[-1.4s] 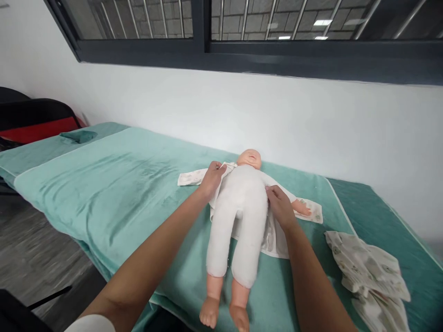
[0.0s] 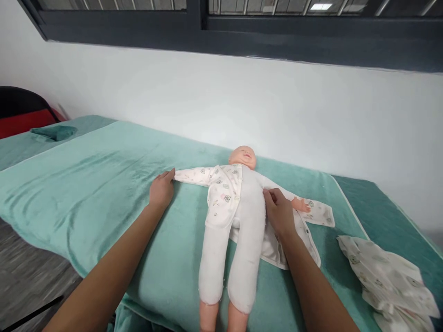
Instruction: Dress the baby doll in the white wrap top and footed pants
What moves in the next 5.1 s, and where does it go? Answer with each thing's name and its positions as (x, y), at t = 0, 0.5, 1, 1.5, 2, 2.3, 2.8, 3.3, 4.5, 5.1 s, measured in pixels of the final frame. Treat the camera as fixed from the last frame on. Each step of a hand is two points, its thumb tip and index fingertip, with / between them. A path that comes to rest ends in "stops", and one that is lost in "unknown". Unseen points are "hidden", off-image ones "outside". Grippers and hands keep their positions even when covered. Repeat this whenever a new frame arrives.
baby doll: (237, 208) (237, 208) (237, 208) (237, 208) (237, 208) (237, 208) (237, 208) (237, 208) (232, 189) (230, 191)
white printed wrap top: (225, 192) (223, 193) (226, 193) (226, 192) (226, 191) (224, 194) (227, 193) (228, 192) (233, 180) (268, 219)
left hand: (169, 179)/(175, 169) (166, 182)/(175, 171) (166, 182)/(174, 171) (201, 222)/(206, 210) (208, 218)/(213, 221) (194, 222)/(199, 225) (206, 227)/(210, 211) (220, 220)/(228, 218) (280, 201)/(283, 196) (276, 185)/(284, 183)
right hand: (264, 190)/(264, 197) (237, 165)/(240, 163) (245, 166)/(242, 162) (245, 167)/(242, 166) (245, 166)/(242, 166) (245, 166)/(242, 165) (246, 167)/(243, 165) (246, 165)/(244, 160) (307, 193)/(306, 193) (286, 207)/(297, 214)

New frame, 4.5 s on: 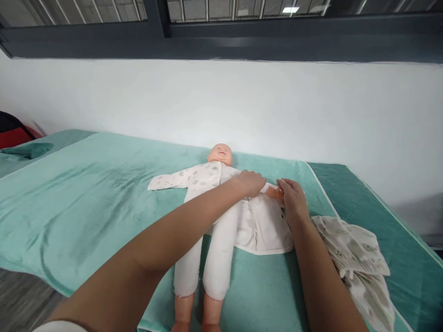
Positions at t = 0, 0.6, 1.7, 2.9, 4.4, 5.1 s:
baby doll: (213, 186) (210, 187) (210, 208) (205, 206) stops
white printed wrap top: (211, 177) (247, 210) (227, 194) (219, 191) (221, 193) (222, 193)
left hand: (256, 190)/(259, 186) (250, 176)/(258, 174) (243, 170)/(250, 169) (215, 158)/(218, 153) (155, 184)/(156, 171) (147, 185)/(154, 173)
right hand: (278, 180)/(280, 181) (262, 196)/(272, 201) (227, 211)/(228, 184) (218, 219)/(222, 218) (283, 195)/(290, 195) (283, 185)/(288, 182)

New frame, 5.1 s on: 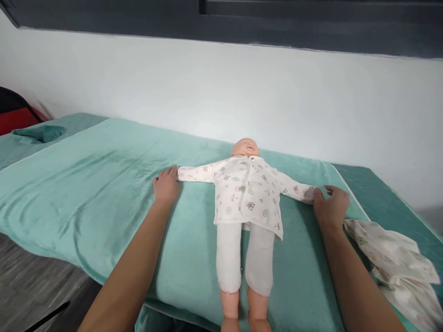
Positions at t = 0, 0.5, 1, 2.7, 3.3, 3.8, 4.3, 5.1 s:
baby doll: (247, 205) (247, 205) (247, 205) (252, 191) stops
white printed wrap top: (248, 191) (244, 189) (246, 189) (254, 178) stops
white printed footed pants: (397, 263) (397, 263) (397, 263) (397, 263) (397, 263) (397, 263) (397, 263) (327, 229)
left hand: (172, 178)/(177, 166) (178, 180)/(187, 172) (178, 179)/(188, 174) (229, 178)/(227, 175) (193, 163)/(192, 161) (188, 162)/(184, 155) (214, 177)/(217, 170) (229, 209)/(228, 192)
right hand: (317, 187)/(320, 184) (250, 223)/(254, 201) (259, 225)/(251, 226) (288, 188)/(287, 183) (320, 194)/(323, 191) (324, 197)/(340, 191) (385, 290)/(397, 272) (343, 228)/(346, 231)

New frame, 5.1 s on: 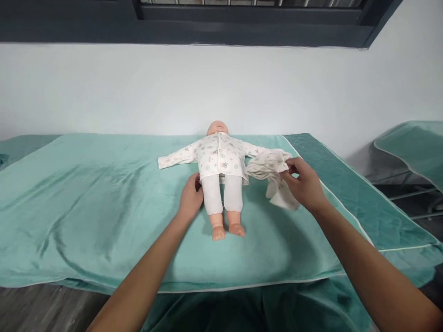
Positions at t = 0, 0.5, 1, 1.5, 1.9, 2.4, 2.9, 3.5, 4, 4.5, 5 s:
white printed footed pants: (273, 173) (256, 174) (268, 185) (276, 181) (271, 177) (272, 187) (249, 213) (224, 245) (237, 263) (208, 248) (219, 226)
left hand: (206, 184)/(203, 171) (204, 180)/(200, 172) (204, 182)/(201, 177) (202, 183)/(201, 177) (200, 182)/(201, 175) (220, 190)/(227, 184) (256, 127)/(227, 109) (211, 130)/(211, 120) (250, 173)/(244, 191) (218, 160)/(227, 151) (228, 182)/(231, 162)
right hand: (282, 169)/(284, 171) (257, 180)/(253, 172) (239, 190)/(238, 178) (250, 182)/(248, 181) (264, 184)/(267, 176) (280, 166)/(279, 161) unknown

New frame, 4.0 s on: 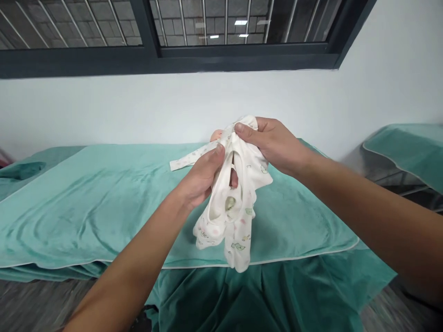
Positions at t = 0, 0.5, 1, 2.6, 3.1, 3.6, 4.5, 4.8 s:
white printed footed pants: (233, 192) (217, 194) (224, 186) (224, 189) (224, 191) (220, 193) (231, 217) (235, 221)
left hand: (239, 147)/(239, 165) (222, 147)/(227, 143) (228, 159)/(230, 151) (214, 154)/(224, 153) (224, 161)/(234, 161) (211, 160)/(226, 161) (236, 200)/(233, 200) (239, 204)/(237, 205)
right hand: (236, 122)/(237, 143) (225, 178)/(224, 181) (232, 142)/(226, 154) (235, 160)/(223, 166) (240, 167)/(227, 172) (236, 172)/(223, 174) (237, 210)/(235, 204) (239, 211)/(235, 207)

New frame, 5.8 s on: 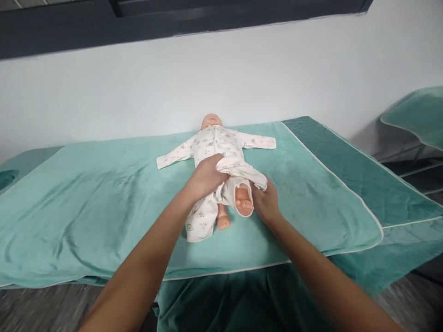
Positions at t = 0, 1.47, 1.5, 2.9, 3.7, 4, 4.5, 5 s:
white printed footed pants: (223, 192) (210, 193) (210, 193) (218, 192) (219, 202) (220, 216) (217, 230) (214, 229)
left hand: (229, 173)/(231, 168) (221, 168)/(221, 164) (220, 168)/(220, 164) (208, 158)/(216, 159) (213, 180)/(216, 179) (211, 207)/(211, 195) (201, 224)/(203, 230) (197, 212)/(202, 219)
right hand: (246, 179)/(246, 180) (220, 160)/(224, 166) (219, 161)/(223, 167) (213, 177)/(213, 177) (214, 183)/(212, 181) (215, 191)/(214, 194) (216, 204)/(218, 201) (213, 217)/(221, 209)

